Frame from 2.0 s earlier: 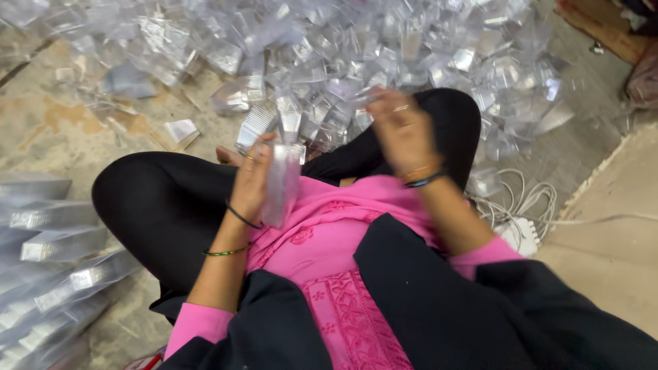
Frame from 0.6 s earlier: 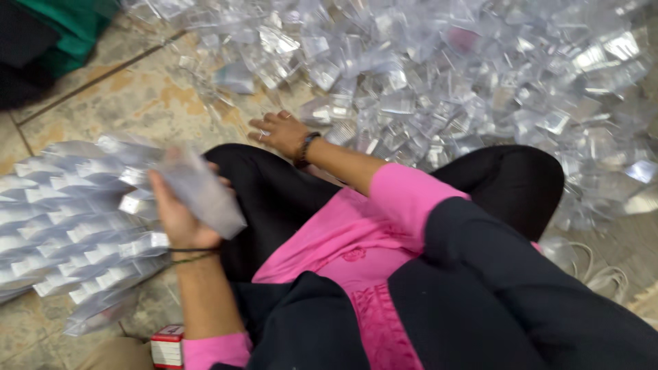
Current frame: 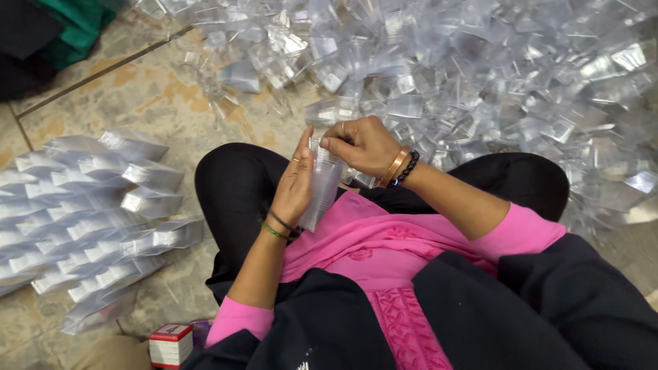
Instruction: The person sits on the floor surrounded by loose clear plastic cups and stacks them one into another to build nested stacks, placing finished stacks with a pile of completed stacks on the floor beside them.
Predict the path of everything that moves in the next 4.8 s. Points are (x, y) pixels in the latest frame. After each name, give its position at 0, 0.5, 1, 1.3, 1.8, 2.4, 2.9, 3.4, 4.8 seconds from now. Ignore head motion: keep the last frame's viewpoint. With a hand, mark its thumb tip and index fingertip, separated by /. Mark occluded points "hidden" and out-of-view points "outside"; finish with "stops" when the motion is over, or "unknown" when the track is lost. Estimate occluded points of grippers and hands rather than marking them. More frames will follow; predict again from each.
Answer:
tall stack of clear plastic cups: (322, 183) (348, 178) (316, 158) (334, 147) (331, 152) (280, 136) (159, 163) (165, 167) (165, 167)
left hand: (304, 151)/(309, 129) (337, 167)/(337, 145) (287, 131)/(309, 109) (278, 133)/(294, 107) (277, 137)/(303, 123) (234, 106)/(273, 94) (193, 162)/(183, 155) (256, 101)/(223, 88) (316, 127)/(324, 122)
right hand: (321, 140)/(320, 139) (365, 163)/(364, 162) (344, 201)/(339, 167) (339, 191)/(360, 153) (346, 201)/(351, 172) (333, 204)/(331, 183) (339, 132)/(338, 119) (275, 120)/(259, 94) (374, 116)/(366, 106)

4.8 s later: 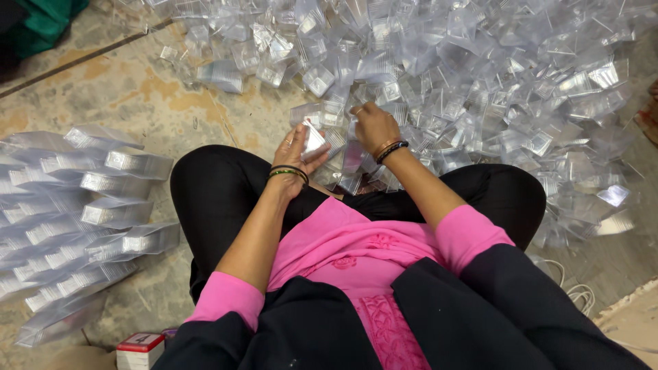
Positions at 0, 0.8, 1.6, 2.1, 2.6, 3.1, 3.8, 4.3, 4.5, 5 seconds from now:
tall stack of clear plastic cups: (313, 140) (326, 156) (291, 134) (287, 134) (282, 135) (282, 135) (282, 135) (284, 128) (286, 133) (299, 131)
short stack of clear plastic cups: hidden hidden hidden (309, 146) (321, 161) (309, 157) (316, 164) hidden hidden hidden
short stack of clear plastic cups: (308, 114) (308, 114) (308, 114) (308, 114) (308, 114) (308, 114) (308, 114) (308, 114) (307, 114) (338, 113)
left hand: (299, 128)/(307, 123) (340, 172)/(316, 117) (294, 111)/(282, 116) (306, 125)/(303, 118) (324, 163)/(313, 133) (287, 127)/(317, 130) (320, 150)/(323, 134) (284, 127)/(283, 111) (276, 144)/(284, 112) (289, 143)/(289, 135)
right hand: (358, 118)/(351, 108) (345, 156)/(339, 149) (344, 126)/(329, 124) (334, 159)/(332, 146) (351, 151)/(342, 149) (339, 182)/(350, 173) (327, 168)/(322, 159) (277, 140)/(278, 134) (309, 109)/(325, 102) (338, 116)/(344, 115)

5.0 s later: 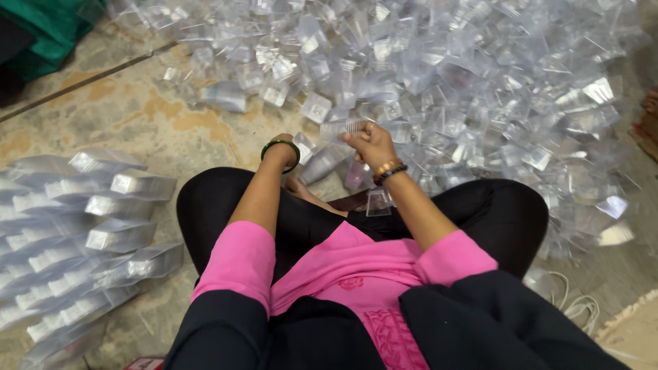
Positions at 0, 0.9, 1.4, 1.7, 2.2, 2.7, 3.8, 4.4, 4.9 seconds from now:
short stack of clear plastic cups: (341, 131) (339, 177) (239, 131) (261, 135) (303, 145) (328, 159) (265, 136) (276, 139) (311, 159)
left hand: (292, 159)/(292, 151) (351, 185)/(345, 159) (237, 113)/(229, 110) (267, 122)/(255, 113) (316, 150)/(307, 127) (335, 168)/(331, 137) (259, 110)/(269, 116) (279, 115)/(271, 122) (321, 155)/(322, 140)
right hand: (341, 134)/(347, 132) (357, 185)/(353, 179) (305, 154)/(304, 140) (319, 132)/(326, 118) (361, 112)/(360, 108) (357, 154)/(355, 151) (343, 136)/(342, 126) (328, 125)/(330, 109) (378, 135)/(378, 124)

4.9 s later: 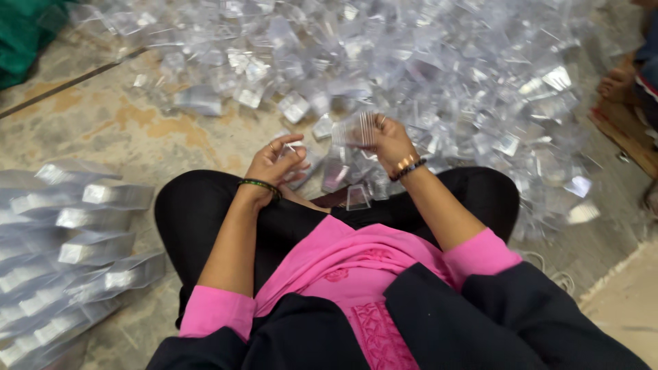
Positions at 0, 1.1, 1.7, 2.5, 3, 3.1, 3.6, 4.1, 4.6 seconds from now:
tall stack of clear plastic cups: (284, 146) (284, 146) (282, 148) (344, 170) (354, 187) (355, 190) (322, 237) (127, 157) (128, 168)
short stack of clear plastic cups: (290, 156) (329, 197) hidden hidden hidden hidden hidden hidden hidden
left hand: (300, 152)/(301, 138) (344, 209)/(331, 172) (254, 92)/(280, 136) (311, 173)/(313, 158) (321, 209)/(313, 171) (323, 210)/(317, 173) (304, 190)/(332, 190) (171, 159)/(159, 147) (248, 132)/(224, 116)
right hand: (355, 130)/(355, 119) (390, 143)/(389, 133) (288, 156)/(286, 140) (361, 181)/(366, 159) (371, 207)/(369, 172) (372, 202)/(368, 173) (334, 218)/(325, 192) (351, 156)/(353, 148) (289, 191)/(294, 149)

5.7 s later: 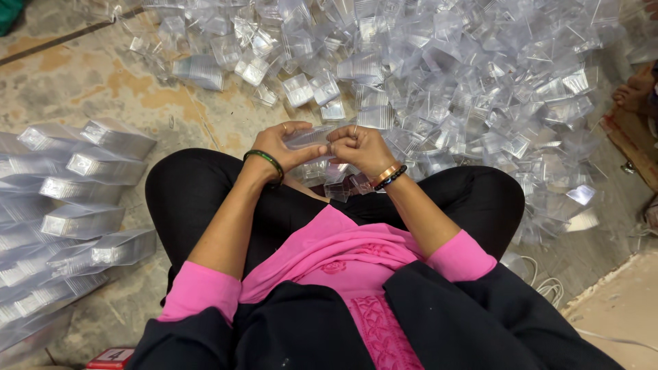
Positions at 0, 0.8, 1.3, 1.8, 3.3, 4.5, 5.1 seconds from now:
stack of clear plastic cups: (311, 141) (268, 122) (303, 125) (274, 119) (306, 128) (311, 130) (311, 130)
left hand: (322, 154)/(308, 130) (261, 93)/(264, 96) (306, 138)/(301, 115) (295, 119)/(283, 104) (295, 129)/(294, 106) (291, 160)/(282, 144) (320, 180)/(312, 146)
right hand: (332, 146)/(330, 140) (319, 130)/(316, 116) (324, 132)/(317, 121) (332, 116)/(331, 109) (315, 139)/(326, 102) (503, 244)/(539, 222) (363, 178)/(361, 169)

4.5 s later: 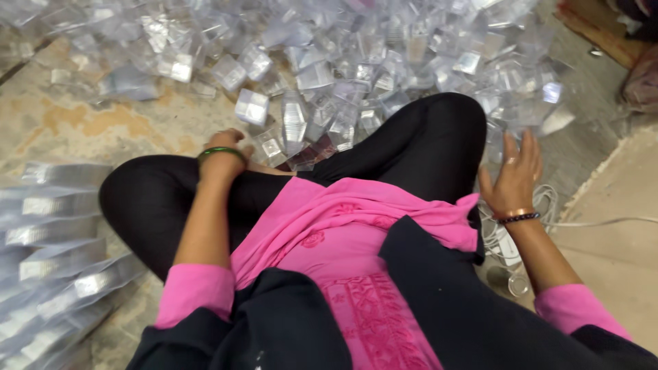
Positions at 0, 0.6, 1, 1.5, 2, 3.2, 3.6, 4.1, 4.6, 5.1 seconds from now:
short stack of clear plastic cups: (271, 147) (266, 141) (289, 154) (253, 140) (288, 170) (225, 130) (257, 120) (224, 122) (228, 126) (243, 112)
left hand: (254, 146)/(241, 134) (290, 158)/(271, 127) (301, 159)/(289, 135) (243, 120)/(245, 119) (279, 131)/(308, 156) (224, 111)/(215, 102) (262, 124)/(253, 99) (179, 112)/(214, 97) (187, 110)/(217, 98) (251, 115)/(234, 93)
right hand: (481, 165)/(507, 131) (327, 142)/(323, 134) (302, 142)/(291, 144) (293, 101)/(296, 101) (334, 130)/(327, 126) (278, 75)/(283, 67) (275, 101)/(275, 105) (226, 83)/(236, 73) (241, 70)/(240, 66) (274, 103)/(266, 99)

